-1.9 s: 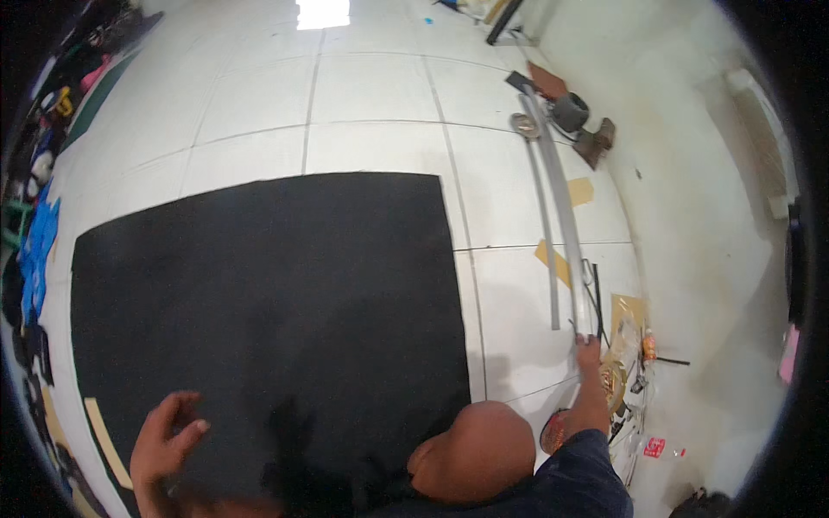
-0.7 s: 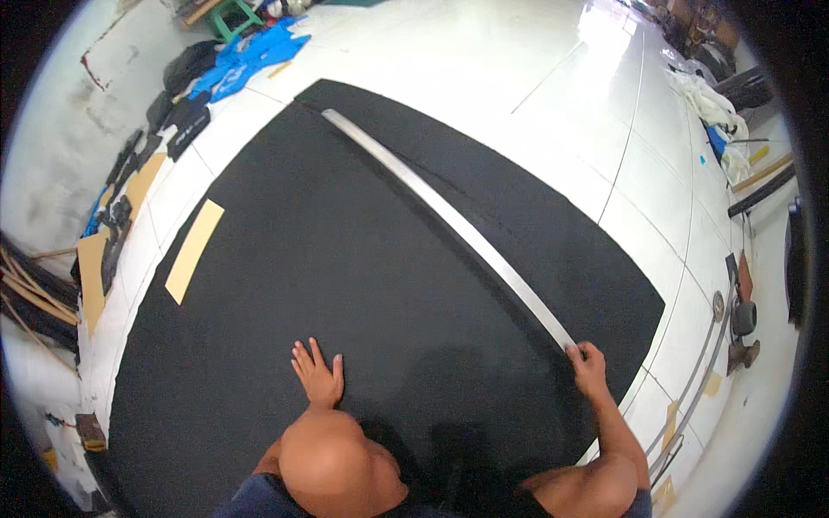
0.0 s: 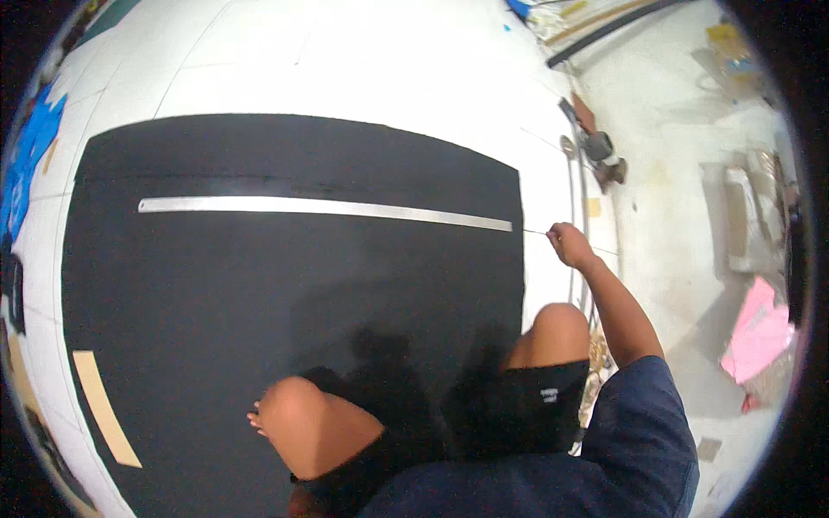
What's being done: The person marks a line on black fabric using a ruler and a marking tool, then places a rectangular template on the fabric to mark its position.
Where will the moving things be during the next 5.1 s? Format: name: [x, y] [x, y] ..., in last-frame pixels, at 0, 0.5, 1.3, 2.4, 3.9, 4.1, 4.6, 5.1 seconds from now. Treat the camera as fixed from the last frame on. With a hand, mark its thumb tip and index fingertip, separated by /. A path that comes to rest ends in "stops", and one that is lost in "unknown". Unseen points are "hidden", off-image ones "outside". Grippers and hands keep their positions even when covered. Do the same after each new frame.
long steel ruler: [324, 207] [324, 207] [344, 237] [358, 244] [332, 213] [332, 234] [341, 226] [341, 249]
left hand: [278, 405]/[249, 405] [243, 420]/[222, 414] [110, 284]/[108, 289] [197, 221]/[169, 208] [217, 208]/[179, 203] unknown
right hand: [547, 236]/[553, 237] [478, 270]/[484, 253] [469, 266]/[478, 244] [488, 251]/[500, 239] [509, 254]/[516, 244] [504, 254]/[511, 245] [501, 250]/[509, 241] [395, 131]/[399, 121]

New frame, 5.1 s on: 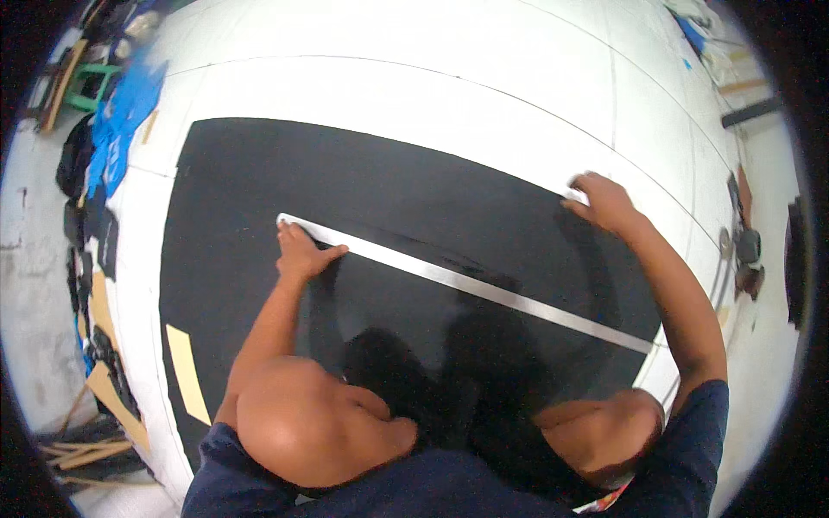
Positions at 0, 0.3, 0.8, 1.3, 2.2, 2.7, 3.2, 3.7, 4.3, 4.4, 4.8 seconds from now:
long steel ruler: [473, 286] [445, 281] hidden hidden [463, 293] [514, 305] [521, 307] [486, 296] [478, 287] stops
large black fabric sheet: [395, 324] [382, 325] [359, 339] [328, 364] [401, 332] stops
small thin marking tool: hidden [422, 162] [418, 222] [412, 296] hidden hidden hidden hidden hidden hidden hidden
left hand: [344, 251]/[293, 225] [347, 257]/[296, 232] [344, 272]/[300, 247] [337, 287]/[322, 265] [346, 257]/[289, 228] [322, 246]/[285, 216] [317, 243]/[281, 213] [327, 252]/[272, 228] [346, 251]/[292, 228] [345, 252]/[292, 228] [341, 254]/[286, 231]
right hand: [568, 207]/[575, 190] [415, 190]/[430, 152] [406, 272]/[388, 260] [364, 334]/[346, 318] [520, 140]/[523, 121] [650, 352]/[648, 358] [631, 348]/[641, 347] stops

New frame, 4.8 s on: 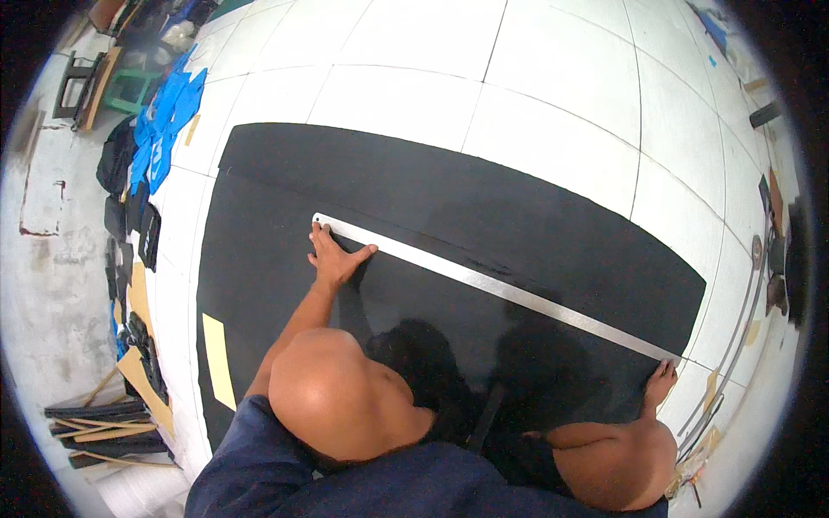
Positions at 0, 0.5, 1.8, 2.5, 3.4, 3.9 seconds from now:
long steel ruler: [508, 291] [506, 297] [515, 308] [519, 307] [488, 278] [451, 264]
small thin marking tool: hidden [698, 360] [682, 361] [685, 365] [489, 271] [333, 207]
left hand: [376, 249]/[324, 225] [347, 241]/[325, 219] [349, 239]/[320, 214] [359, 243]/[322, 215] [385, 249]/[337, 221] [392, 252]/[341, 221]
right hand: [666, 361]/[674, 360] [706, 367]/[698, 363] [680, 356]/[679, 357] [681, 357]/[680, 358] [517, 293]/[507, 285] [341, 215]/[346, 213]

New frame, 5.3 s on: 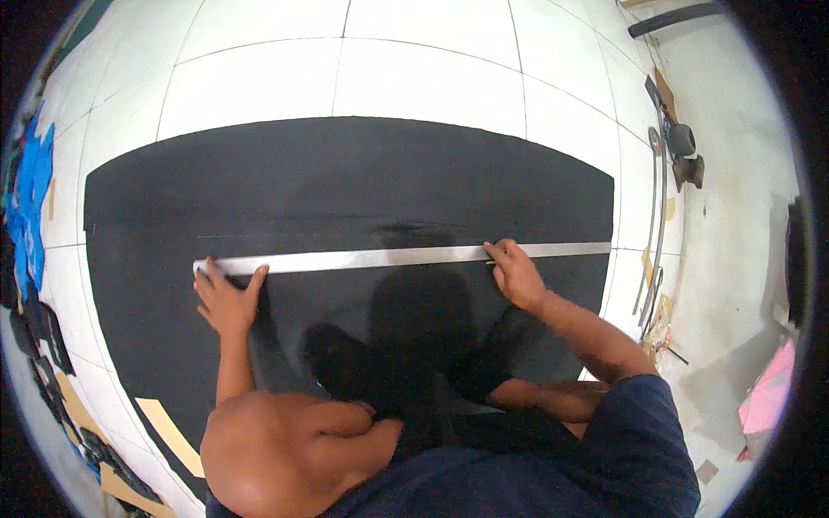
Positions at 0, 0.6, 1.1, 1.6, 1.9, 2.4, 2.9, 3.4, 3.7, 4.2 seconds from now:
long steel ruler: [414, 255] [296, 263] [228, 255] [226, 249] [226, 245] [246, 245] [259, 248] [253, 246] [228, 247] [211, 245]
small thin marking tool: [491, 263] [335, 298] hidden hidden hidden hidden [449, 258] hidden hidden hidden
left hand: [264, 273]/[207, 259] [166, 270]/[148, 277] [188, 254]/[148, 255] [166, 250]/[132, 251] [168, 255]/[130, 250] [163, 257]/[128, 251] [156, 257]/[124, 249] [157, 258]/[125, 252] [163, 257]/[128, 257] [171, 254]/[134, 254]
right hand: [497, 268]/[490, 247] [348, 297]/[336, 280] [395, 274]/[382, 256] [399, 258]/[398, 240] [398, 252]/[397, 233] [414, 258]/[420, 236] [435, 261]/[439, 242] [437, 256]/[443, 239] [440, 254]/[447, 240] [448, 252]/[453, 238]

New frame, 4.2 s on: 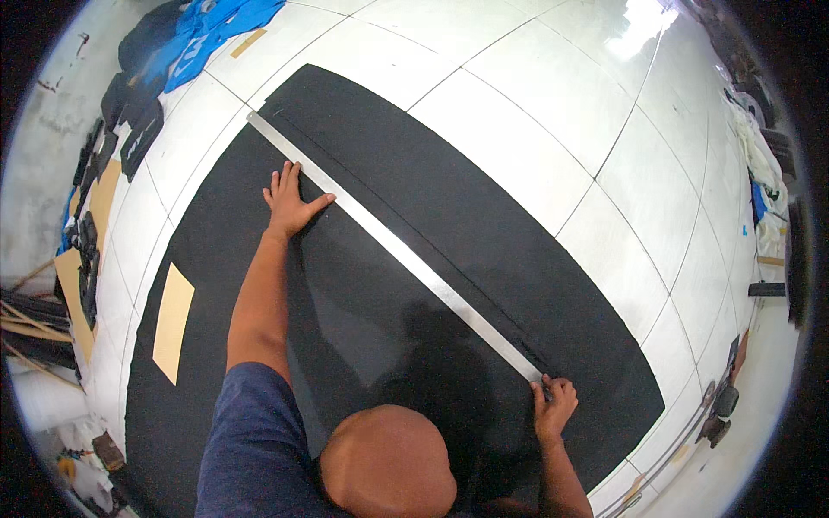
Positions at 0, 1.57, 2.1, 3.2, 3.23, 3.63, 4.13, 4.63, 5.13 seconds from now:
long steel ruler: [382, 234] [414, 253] [347, 206] [324, 177] [324, 178] [332, 189] [369, 221] [360, 213] [328, 183]
small thin marking tool: hidden hidden [404, 174] [269, 106] [269, 107] hidden hidden hidden [261, 105]
left hand: [332, 201]/[297, 166] [316, 175]/[295, 161] [322, 183]/[300, 164] [333, 185]/[313, 168] [333, 185]/[314, 169] [332, 186]/[310, 165] [323, 181]/[300, 161] [326, 185]/[304, 165] [333, 186]/[310, 168]
right hand: [537, 387]/[548, 380] [542, 383]/[549, 376] [417, 179]/[417, 176] [263, 107]/[268, 107] [264, 107]/[269, 107] [336, 175]/[335, 170] [515, 351]/[509, 339] [428, 265]/[430, 260] [263, 112]/[269, 110]

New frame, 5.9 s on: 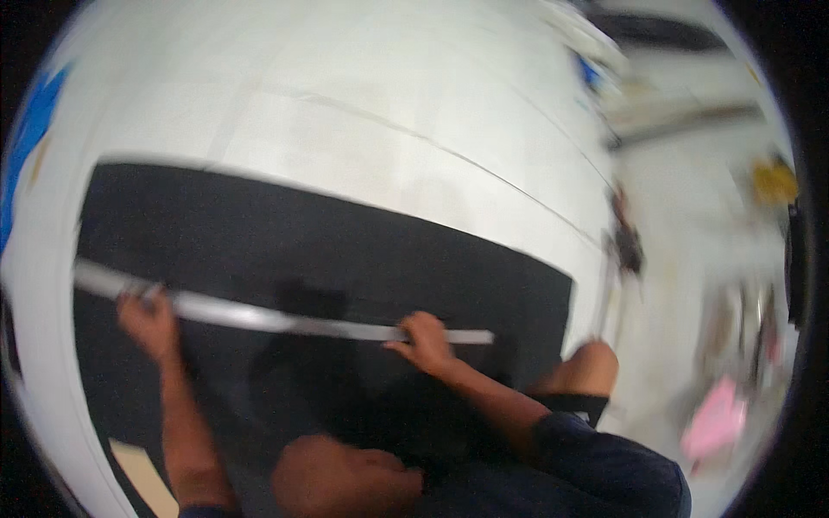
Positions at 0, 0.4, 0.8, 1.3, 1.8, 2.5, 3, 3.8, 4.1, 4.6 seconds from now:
long steel ruler: [278, 321] [376, 295] [536, 223] [580, 272] [575, 278] [586, 248] stops
tan rectangular cardboard template: [143, 479] [143, 479] [143, 479] [143, 479] [143, 479] [143, 479] [143, 479] [126, 402] [107, 353] [99, 344]
left hand: [161, 292]/[137, 287] [135, 256]/[113, 254] [234, 306]/[217, 285] [313, 372]/[285, 347] [291, 358]/[268, 332] [302, 364]/[272, 344] [191, 425]/[168, 435] [148, 323]/[121, 333] [140, 276]/[111, 282] [140, 279]/[108, 278]
right hand: [391, 348]/[401, 330] [410, 316]/[413, 296] [596, 309]/[592, 306] [565, 366]/[568, 377] [559, 352]/[564, 354] [523, 335]/[523, 325] [561, 317]/[562, 308] [553, 280]/[555, 272] [552, 282]/[556, 277] [566, 284]/[570, 285]

